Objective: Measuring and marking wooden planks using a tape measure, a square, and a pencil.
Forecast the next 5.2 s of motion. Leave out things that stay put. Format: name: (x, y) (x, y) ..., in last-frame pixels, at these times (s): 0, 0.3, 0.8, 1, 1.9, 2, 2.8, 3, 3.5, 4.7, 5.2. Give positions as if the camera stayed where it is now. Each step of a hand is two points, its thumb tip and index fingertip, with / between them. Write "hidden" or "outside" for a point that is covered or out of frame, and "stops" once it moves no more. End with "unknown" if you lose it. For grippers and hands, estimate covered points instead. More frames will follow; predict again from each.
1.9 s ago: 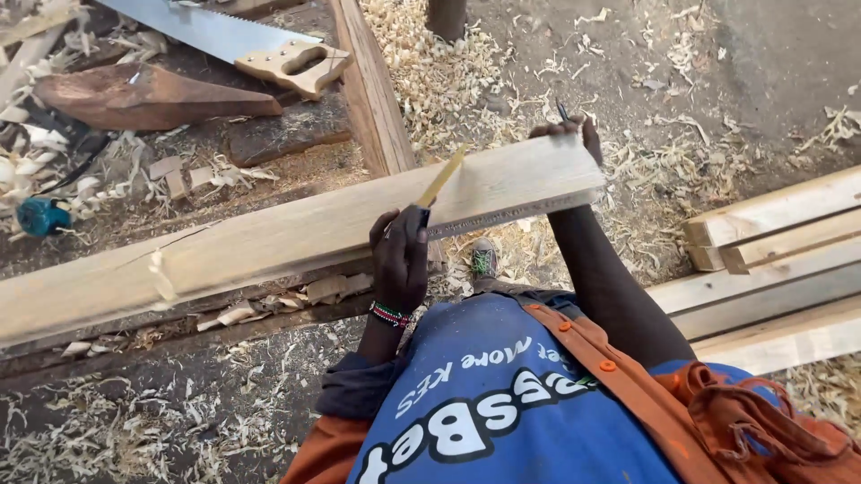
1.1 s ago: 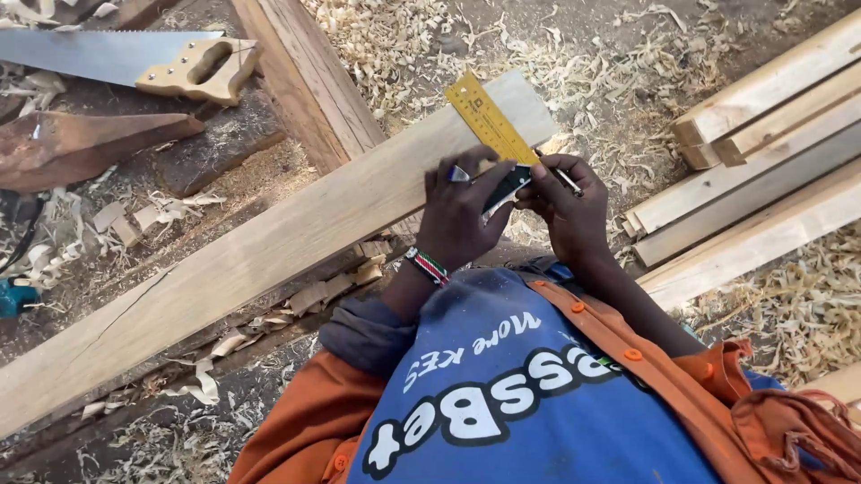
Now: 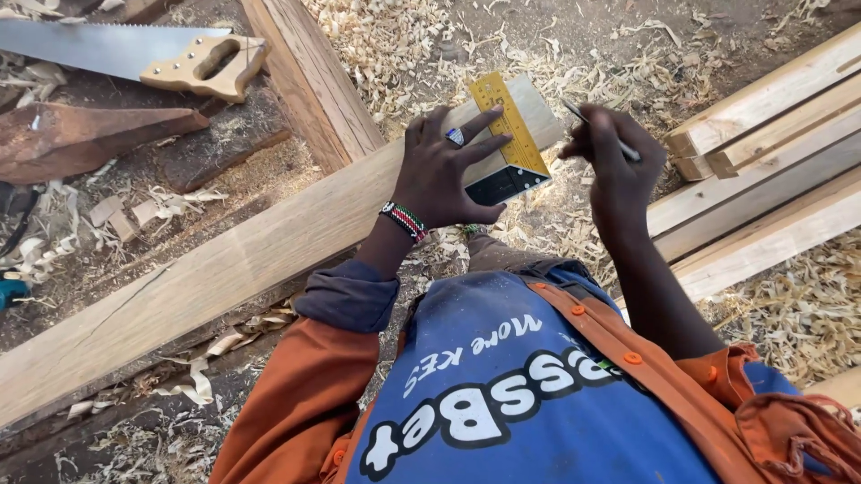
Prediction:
long pale wooden plank: (249, 258) (249, 258) (249, 258) (249, 258) (249, 258) (249, 258) (236, 220) (234, 224) (234, 270) (228, 280) (238, 277)
yellow try square with black handle: (511, 144) (510, 144) (510, 141) (513, 140) (219, 168) (132, 192) (74, 210) stops
striped pencil: (600, 130) (551, 105) (542, 93) (558, 109) (621, 174) (622, 148) (468, 84) (456, 87) (491, 107) (463, 102) (458, 87)
left hand: (501, 206)/(505, 139) (498, 213)/(507, 138) (495, 212)/(506, 138) (495, 211)/(505, 141) (211, 222)/(210, 212) (145, 236)/(138, 219) (180, 160)/(156, 151) (183, 155)/(169, 149) (217, 166)/(212, 155) (223, 165)/(218, 158) (226, 158)/(222, 150)
right hand: (599, 116)/(585, 104) (539, 95)/(531, 104) (526, 82)/(521, 90) (546, 121)/(545, 132) (592, 173)/(593, 172) (592, 136)/(592, 146) (450, 71)/(429, 68) (452, 75)/(430, 74) (467, 111)/(460, 107) (447, 108)/(441, 108) (442, 92)/(437, 90)

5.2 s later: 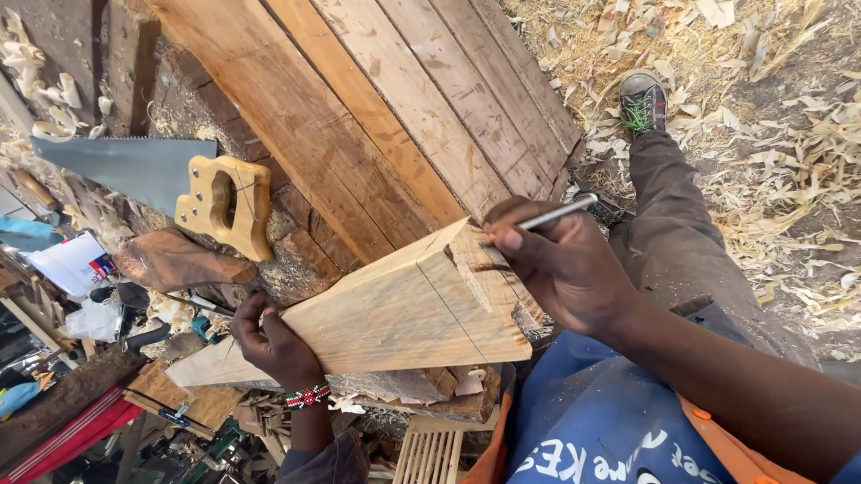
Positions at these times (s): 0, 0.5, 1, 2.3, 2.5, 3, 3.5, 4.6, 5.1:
long pale wooden plank: (343, 323) (359, 339) (372, 364) (361, 322) (360, 313) (342, 315) (352, 324) (392, 355) (279, 329)
striped pencil: (542, 219) (542, 215) (508, 166) (563, 260) (564, 267) (559, 258) (549, 246) (542, 199) (308, 238)
left hand: (270, 314)/(264, 301) (265, 311)/(261, 294) (263, 309)/(259, 294) (267, 310)/(269, 300) (269, 309)/(269, 300) (271, 308)/(269, 298) (270, 307)/(269, 296) (251, 310)/(247, 302) (219, 357)/(222, 345)
right hand: (507, 243)/(497, 239) (507, 244)/(501, 241) (483, 216)/(480, 223) (545, 285)/(538, 278) (546, 291)/(537, 287) (532, 278)/(530, 276) (522, 265)/(520, 262) (529, 235)/(548, 257) (351, 293)/(371, 290)

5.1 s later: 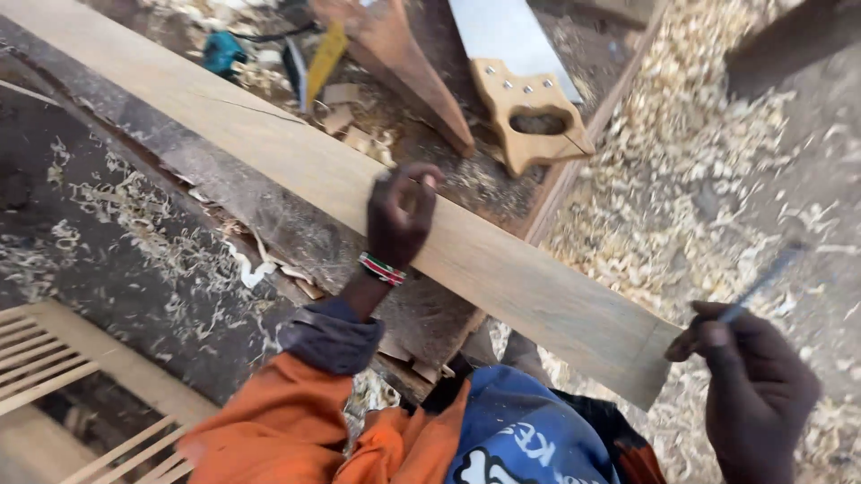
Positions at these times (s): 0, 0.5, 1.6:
yellow try square with black handle: (318, 65) (318, 65) (338, 30)
striped pencil: (747, 296) (376, 192) hidden
hand saw with wooden handle: (511, 60) (511, 60) outside
left hand: (427, 180)/(437, 177) (376, 167)/(402, 171) (337, 47)/(319, 26)
right hand: (707, 327)/(694, 331) (447, 213)/(455, 205) (557, 99)/(559, 80)

